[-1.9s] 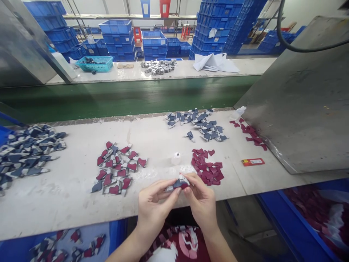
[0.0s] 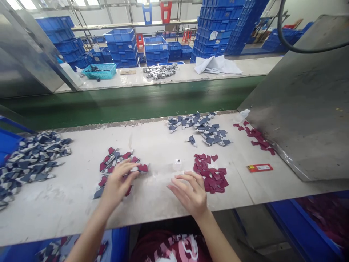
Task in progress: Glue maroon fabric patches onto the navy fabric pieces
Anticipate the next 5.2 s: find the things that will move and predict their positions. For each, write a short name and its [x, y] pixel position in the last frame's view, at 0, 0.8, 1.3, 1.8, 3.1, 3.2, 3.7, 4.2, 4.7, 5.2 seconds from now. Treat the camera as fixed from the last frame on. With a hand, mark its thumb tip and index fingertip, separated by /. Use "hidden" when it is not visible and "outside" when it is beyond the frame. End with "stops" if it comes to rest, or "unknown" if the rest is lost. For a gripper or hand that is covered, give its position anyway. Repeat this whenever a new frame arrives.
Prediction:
translucent glue bottle: [177, 165] [203, 189] [208, 190] [198, 184] [202, 187] [203, 188] [203, 186] [196, 184] [194, 185] [199, 186]
navy and grey fabric piece: hidden [172, 134] [174, 175] stops
left hand: [138, 172]/[140, 168] [169, 135]/[172, 134] [172, 175]/[173, 173] [173, 180]/[175, 175] stops
right hand: [172, 184]/[169, 181] [188, 186]/[197, 179] [196, 185]/[199, 179] [189, 179]/[191, 176] [194, 183]/[196, 181] [194, 183]/[196, 181] [194, 181]/[196, 180] [188, 182]/[190, 177] [186, 182]/[187, 178] [193, 182]/[193, 182]

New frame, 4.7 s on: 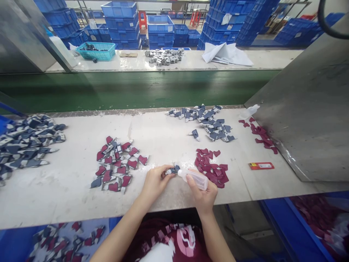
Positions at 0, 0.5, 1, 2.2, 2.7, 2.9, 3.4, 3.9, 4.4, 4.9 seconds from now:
translucent glue bottle: [195, 179] [201, 181] [214, 182] [173, 157] stops
navy and grey fabric piece: [174, 170] [175, 171] [174, 170] [170, 173] [172, 176] [173, 178] [178, 187] [178, 186] [178, 179] [175, 177]
maroon fabric patch: hidden hidden hidden [190, 166] [176, 177] [177, 179] [180, 193] [180, 191] [181, 182] [178, 177]
left hand: [173, 174]/[175, 169] [173, 174]/[174, 168] [172, 174]/[174, 169] [168, 179]/[167, 169] [171, 185]/[171, 172] [175, 186]/[172, 174] [182, 197]/[177, 180] [180, 193]/[176, 179] [176, 188]/[179, 177] [173, 185]/[176, 172]
right hand: [187, 175]/[187, 171] [194, 176]/[193, 175] [203, 175]/[207, 173] [194, 164]/[192, 164] [177, 179]/[178, 179] [178, 182]/[177, 186] [184, 189]/[178, 185] [185, 186]/[178, 180] [186, 179]/[176, 175] [177, 179]/[173, 171]

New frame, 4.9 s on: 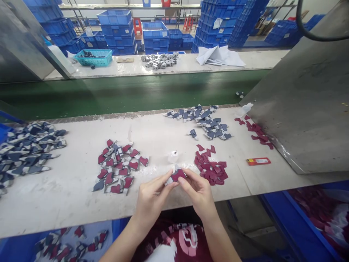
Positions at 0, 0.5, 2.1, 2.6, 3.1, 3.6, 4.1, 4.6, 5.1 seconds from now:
translucent glue bottle: [173, 157] [173, 157] [173, 157] [181, 163] [191, 169] [200, 176] [193, 174] [196, 176] [197, 178]
navy and grey fabric piece: [239, 95] [239, 95] [239, 95] [209, 90] [204, 95] [171, 167] [168, 169] stops
left hand: [175, 183]/[177, 170] [174, 181]/[176, 169] [145, 130]/[143, 129] [198, 98]/[207, 97] [190, 105]/[191, 104] [163, 172]/[165, 169] stops
right hand: [178, 177]/[174, 169] [186, 173]/[177, 168] [163, 176]/[164, 159] unknown

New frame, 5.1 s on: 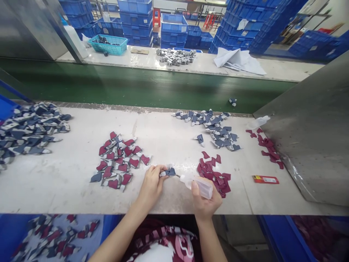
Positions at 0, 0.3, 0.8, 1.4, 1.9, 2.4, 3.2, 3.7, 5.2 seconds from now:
translucent glue bottle: [199, 186] [194, 183] [192, 183] [196, 183] [201, 176] [181, 160] stops
navy and grey fabric piece: [169, 172] [169, 172] [168, 172] [169, 173] [172, 172] [171, 173] [171, 173] [171, 173] [181, 193]
maroon fabric patch: hidden hidden hidden hidden hidden hidden hidden [194, 178] [183, 200]
navy and grey fabric piece: [232, 102] [232, 102] [232, 102] [232, 102] [232, 102] [232, 102] [198, 113] [184, 151] [184, 151]
left hand: [163, 174]/[167, 171] [164, 174]/[168, 172] [164, 174]/[168, 171] [163, 175]/[168, 172] [166, 175]/[169, 170] [185, 97]/[193, 92] [196, 116]/[195, 115] [165, 177]/[164, 166] [183, 202]/[178, 190]
right hand: [193, 180]/[193, 180] [186, 179]/[188, 178] [185, 179]/[187, 176] [192, 178]/[190, 182] [194, 175]/[200, 173] [182, 166]/[190, 150] [226, 159]/[217, 159] [199, 178]/[196, 178] [185, 199]/[182, 190]

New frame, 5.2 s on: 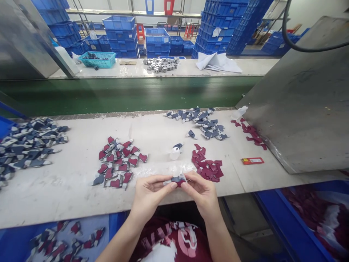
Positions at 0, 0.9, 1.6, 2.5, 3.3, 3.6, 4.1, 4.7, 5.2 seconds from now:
translucent glue bottle: [175, 154] [175, 154] [175, 154] [175, 154] [200, 157] [215, 165] [216, 181] [200, 173] [201, 172]
navy and grey fabric piece: [178, 179] [178, 177] [177, 174] [162, 173] [127, 146] hidden hidden hidden hidden
maroon fabric patch: [179, 184] [179, 181] [178, 177] [165, 171] [128, 143] hidden hidden hidden hidden
navy and grey fabric piece: [178, 146] [178, 146] [178, 146] [178, 146] [178, 146] [178, 146] [178, 152] [176, 165] [177, 165]
left hand: [179, 185]/[175, 177] [182, 184]/[176, 179] [173, 181]/[177, 172] [163, 174]/[161, 170] [136, 151]/[130, 152] [143, 140]/[143, 139] [175, 154]/[176, 152] [172, 167]/[175, 165] [172, 168]/[175, 166]
right hand: [181, 183]/[178, 177] [182, 177]/[177, 172] [179, 173]/[177, 170] [173, 177]/[176, 169] [190, 167]/[198, 152] [198, 169]/[219, 158] [213, 175]/[206, 165] [192, 167]/[191, 166] [194, 166]/[193, 165]

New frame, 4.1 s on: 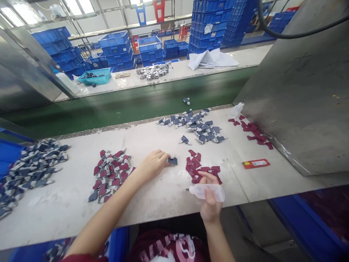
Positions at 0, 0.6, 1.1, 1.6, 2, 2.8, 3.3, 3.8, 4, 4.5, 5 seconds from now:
translucent glue bottle: [208, 193] [193, 183] [194, 182] [199, 188] [190, 186] [194, 187] [200, 190] [180, 169] [173, 165] stops
navy and grey fabric piece: [172, 161] [170, 175] [170, 175] [171, 175] [171, 176] [171, 176] [171, 176] [166, 176] stops
navy and grey fabric piece: [187, 100] [187, 100] [187, 100] [187, 100] [187, 100] [187, 100] [187, 100] [187, 100] [128, 109] [151, 121] [165, 165]
left hand: [169, 164]/[170, 161] [166, 178]/[169, 175] [166, 178]/[170, 176] [166, 178]/[169, 176] [167, 179]/[169, 176] [167, 179]/[170, 177] [167, 180]/[169, 177] [137, 125]/[135, 122] [134, 114]/[129, 112] [150, 124]/[152, 123] [163, 177]/[164, 172]
right hand: [205, 186]/[198, 175] [184, 177]/[185, 175] [187, 176]/[186, 175] [192, 181]/[190, 181] [184, 180]/[183, 179] [187, 180]/[185, 181] [193, 181]/[193, 181] [174, 170]/[182, 167] [170, 166]/[174, 159] [169, 169]/[176, 158] [194, 164]/[195, 160]

